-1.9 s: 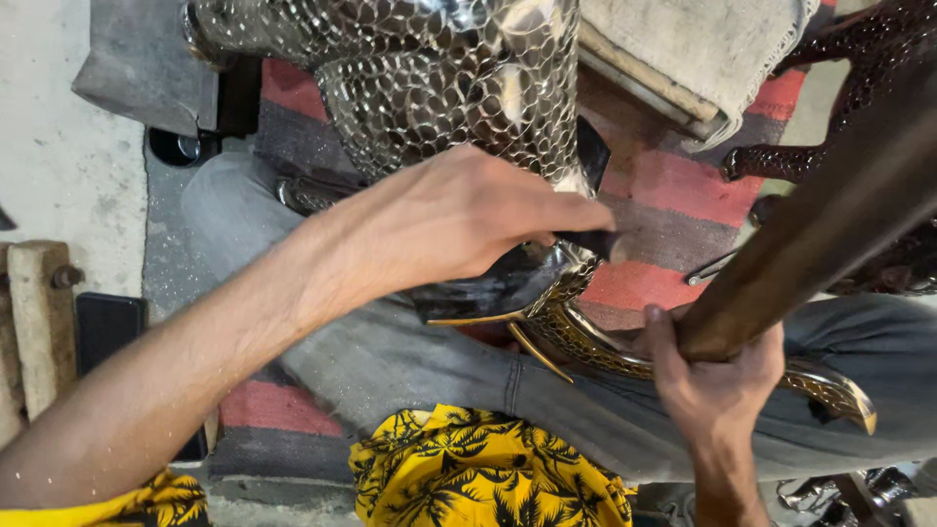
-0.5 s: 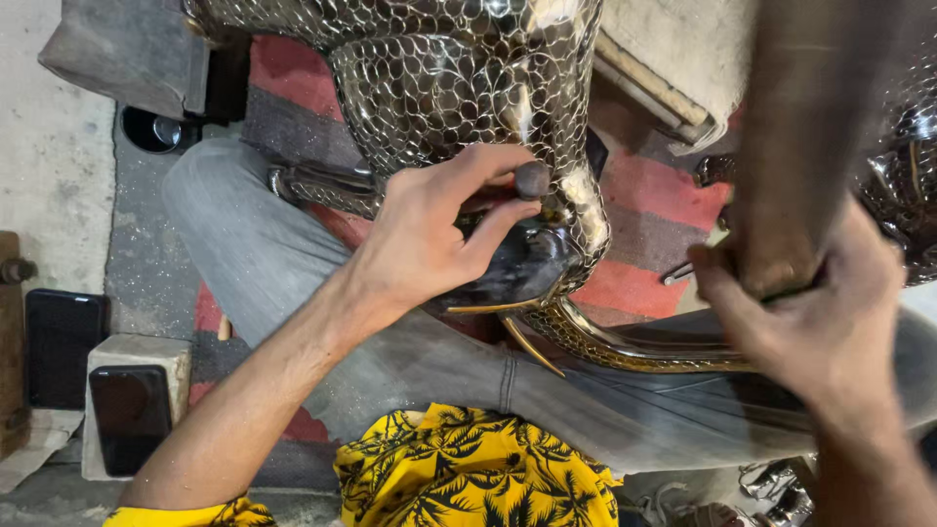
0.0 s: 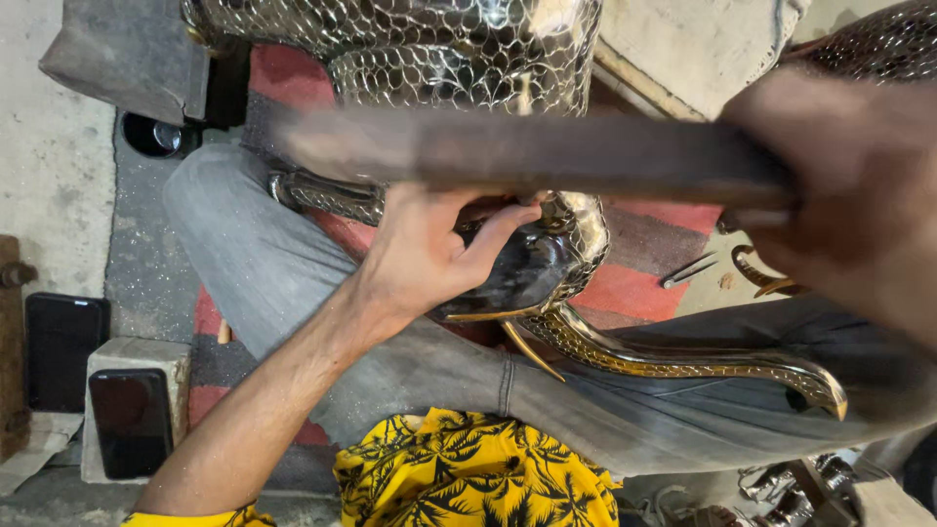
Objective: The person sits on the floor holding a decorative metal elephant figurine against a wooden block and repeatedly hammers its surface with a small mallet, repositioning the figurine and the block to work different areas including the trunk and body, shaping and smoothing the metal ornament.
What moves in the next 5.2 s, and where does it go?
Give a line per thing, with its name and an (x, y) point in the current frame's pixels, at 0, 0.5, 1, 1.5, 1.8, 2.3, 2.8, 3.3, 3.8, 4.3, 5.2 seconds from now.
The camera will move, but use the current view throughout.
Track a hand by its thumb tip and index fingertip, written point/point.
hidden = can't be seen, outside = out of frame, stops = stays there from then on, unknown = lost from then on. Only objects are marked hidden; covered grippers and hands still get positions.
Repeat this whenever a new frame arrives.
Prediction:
long dark wooden mallet stick: (549, 157) (788, 88) (885, 210) (687, 313) (639, 326) (802, 77) (727, 27) stops
small dark metal chisel: (530, 202) (548, 195) (588, 231) (592, 273) (580, 278) (422, 198) (547, 298) (650, 304) (641, 252) (627, 265) (624, 262)
metal elephant figurine with gold scale pattern: (476, 105) (476, 105) (476, 105) (476, 105) (476, 105) (476, 105) (476, 105) (476, 105) (466, 114) (464, 122) (467, 124)
left hand: (526, 216)/(529, 184) (531, 217)/(537, 169) (554, 236)/(604, 208) (542, 247)/(607, 266) (532, 244)/(589, 269) (442, 218)/(460, 177) (546, 323)/(558, 281) (535, 362)/(522, 296) (510, 373)/(485, 302) (507, 396)/(468, 337) (502, 388)/(465, 331)
right hand: (733, 214)/(725, 151) (718, 180)/(688, 115) (726, 251)/(774, 258) (675, 287)/(701, 293) (634, 303)/(660, 306) (729, 191)/(806, 156) (584, 303)/(652, 208) (605, 275)/(634, 255) (583, 250)/(602, 231) (580, 259)/(604, 247) (575, 254)/(598, 249)

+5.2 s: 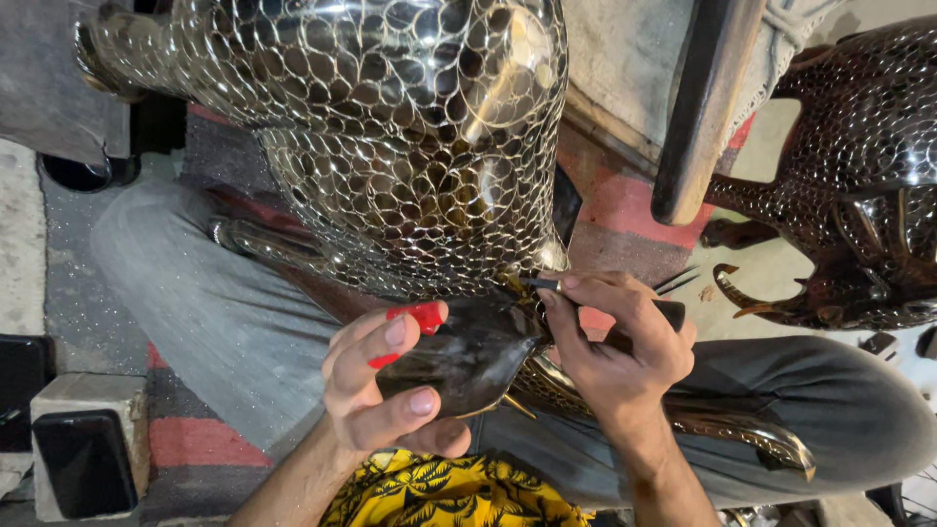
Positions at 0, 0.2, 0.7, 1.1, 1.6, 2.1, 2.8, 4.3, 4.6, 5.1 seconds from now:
small dark metal chisel: (600, 300) (599, 300) (601, 300) (595, 302) (594, 308) (593, 308) (589, 308) (575, 289) (592, 290) (518, 211)
metal elephant figurine with gold scale pattern: (425, 176) (423, 172) (425, 169) (424, 164) (425, 165) (426, 166) (421, 169) (418, 157) stops
left hand: (470, 440)/(427, 393) (471, 434)/(428, 389) (470, 419)/(433, 370) (469, 414)/(430, 367) (479, 426)/(445, 377) (477, 417)/(445, 373) (494, 403)/(462, 366) outside (561, 515)/(574, 487) (516, 245)/(527, 204)
right hand: (550, 287)/(574, 286) (547, 290)/(567, 290) (551, 301)/(558, 295) (556, 295)/(586, 288) (556, 289)/(590, 290) (552, 289)/(582, 290) (542, 290)/(565, 295) (521, 279)/(543, 276) (533, 282)/(560, 266) (637, 193)/(725, 129)

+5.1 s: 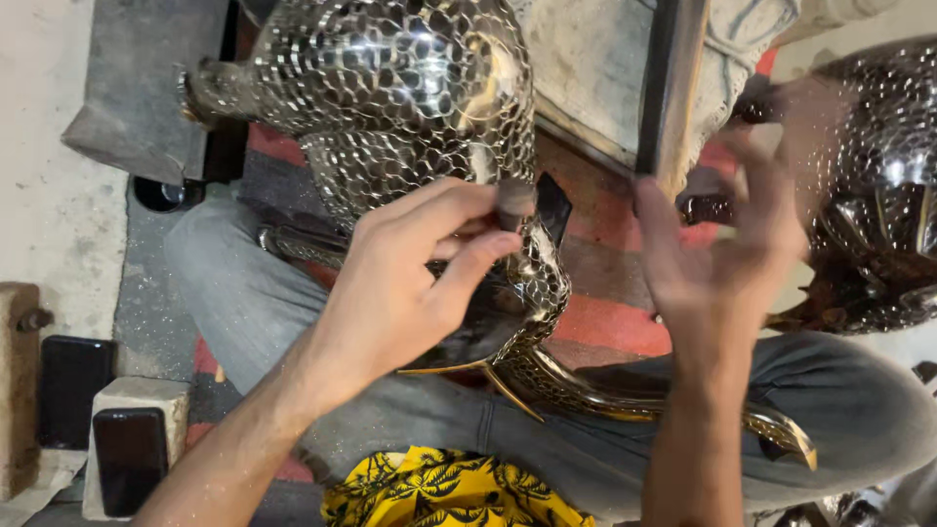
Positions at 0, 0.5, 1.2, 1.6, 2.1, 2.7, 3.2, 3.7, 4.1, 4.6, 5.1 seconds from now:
long dark wooden mallet stick: (675, 70) (726, 146) (823, 152) (600, 203) (681, 155) (655, 275) (816, 402) (792, 297) (812, 162) (815, 191) (642, 214)
small dark metal chisel: (512, 209) (550, 258) (558, 267) (523, 257) (549, 255) (571, 291) (589, 320) (575, 207) (578, 216) (581, 249) (577, 240)
left hand: (511, 238)/(520, 203) (536, 277)/(550, 228) (531, 284)/(546, 244) (519, 277)/(523, 241) (540, 276)/(549, 232) (551, 286)/(592, 263) (536, 292)/(618, 305) (559, 244)/(577, 175) (555, 248)/(583, 188) (552, 266)/(595, 228) (541, 260)/(581, 220)
right hand: (626, 202)/(692, 139) (735, 182)/(752, 152) (751, 297)/(786, 257) (755, 266)/(729, 225) (746, 295)/(776, 243) (726, 318)/(758, 284) (672, 333)/(698, 338) (681, 323)/(723, 304) (730, 294)/(756, 290) (672, 300)/(703, 301) (673, 297)/(710, 282)

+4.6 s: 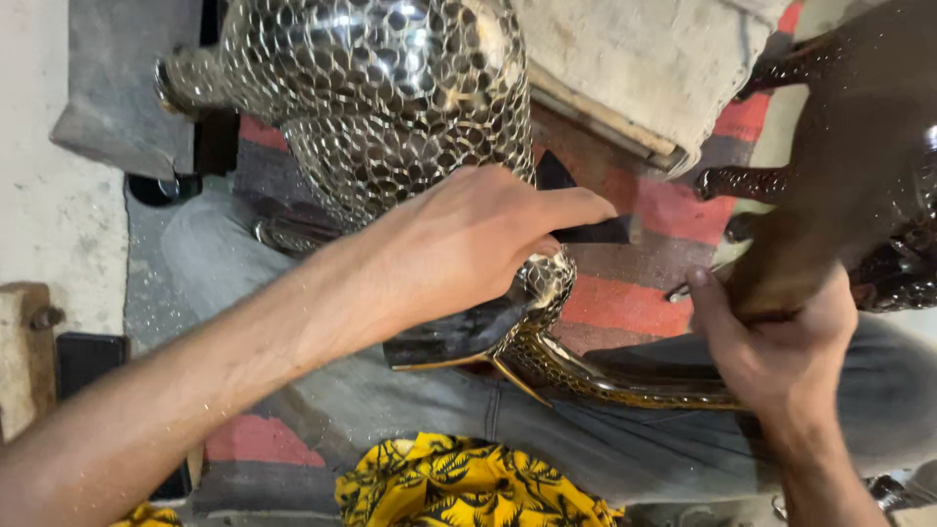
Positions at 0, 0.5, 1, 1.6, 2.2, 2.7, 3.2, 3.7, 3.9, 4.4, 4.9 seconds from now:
long dark wooden mallet stick: (842, 161) (651, 192) (838, 187) (720, 185) (819, 398) (720, 356) (811, 369) (830, 381) (741, 327) (865, 304) (678, 222)
small dark metal chisel: (586, 231) (581, 222) (575, 220) (583, 227) (602, 293) (596, 333) (625, 266) (610, 301) (599, 311) (597, 269) (556, 239)
left hand: (555, 250)/(600, 209) (543, 245)/(585, 200) (555, 248)/(586, 184) (558, 250)/(588, 201) (542, 260)/(631, 278) (553, 289)/(591, 319) (571, 257)/(665, 242) (548, 273)/(627, 288) (530, 265)/(610, 294) (546, 267)/(611, 241) (537, 258)/(563, 219)
right hand: (684, 281)/(717, 280) (685, 277)/(725, 261) (694, 296)/(726, 270) (705, 284)/(760, 261) (656, 388)/(678, 382) (628, 414)/(659, 394) (637, 380)/(674, 378) (673, 363)/(706, 365) (645, 352)/(659, 372) (693, 325)/(729, 341) (730, 276)/(767, 238)

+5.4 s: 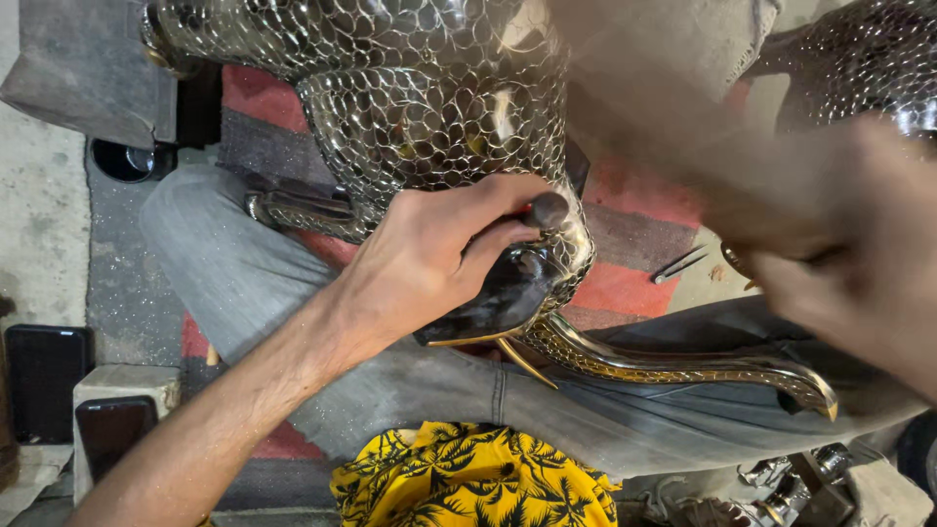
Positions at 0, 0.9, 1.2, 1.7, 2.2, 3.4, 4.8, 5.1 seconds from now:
long dark wooden mallet stick: (688, 124) (826, 133) (819, 251) (669, 184) (782, 252) (851, 255) (585, 192) (685, 141)
small dark metal chisel: (539, 214) (561, 206) (601, 207) (598, 221) (611, 252) (596, 251) (505, 236) (565, 214)
left hand: (527, 234)/(543, 192) (559, 231)/(571, 174) (580, 238)/(626, 174) (578, 241)/(619, 194) (552, 241)/(629, 227) (541, 236)/(621, 227) (505, 245)/(514, 219) (547, 245)/(571, 186)
right hand: (734, 239)/(753, 175) (692, 265)/(719, 243) (695, 296)/(728, 262) (720, 261)/(760, 259) (701, 282)/(729, 288) (702, 276)/(744, 275) (740, 237)/(752, 192) (731, 268)/(781, 233)

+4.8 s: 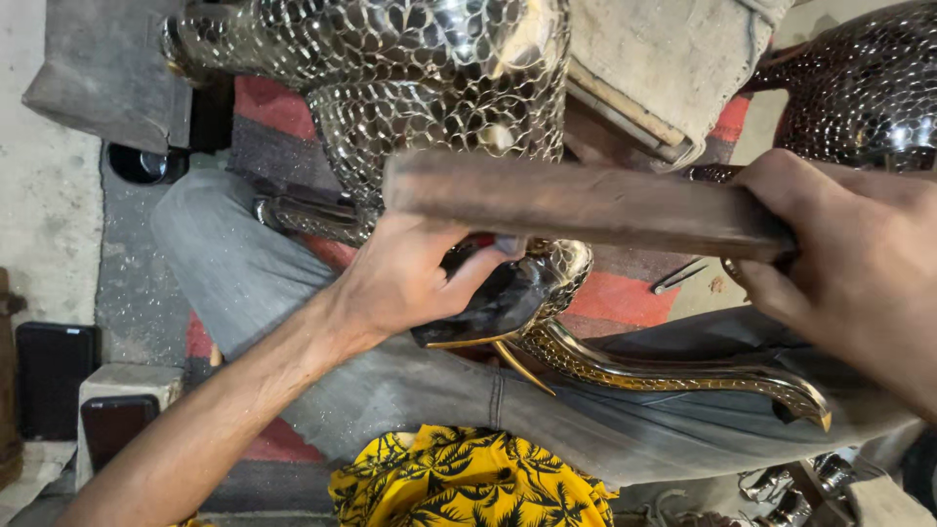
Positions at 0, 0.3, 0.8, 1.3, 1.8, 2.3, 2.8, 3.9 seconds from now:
long dark wooden mallet stick: (586, 202) (684, 154) (675, 224) (612, 247) (751, 271) (744, 362) (729, 415) (798, 123)
small dark metal chisel: (505, 243) (564, 223) (561, 250) (558, 259) (599, 241) (607, 305) (610, 315) (540, 172)
left hand: (505, 252)/(515, 227) (546, 253)/(570, 195) (540, 264)/(566, 224) (512, 255)/(563, 240) (556, 256)/(612, 234) (538, 282)/(642, 301) (555, 284)/(602, 309) (528, 211)/(537, 148)
right hand: (737, 249)/(749, 205) (728, 279)/(778, 246) (728, 295)/(762, 263) (657, 314)/(691, 287) (636, 394)/(662, 346) (643, 432)/(654, 401) (609, 437)/(626, 410) (709, 201)/(729, 144)

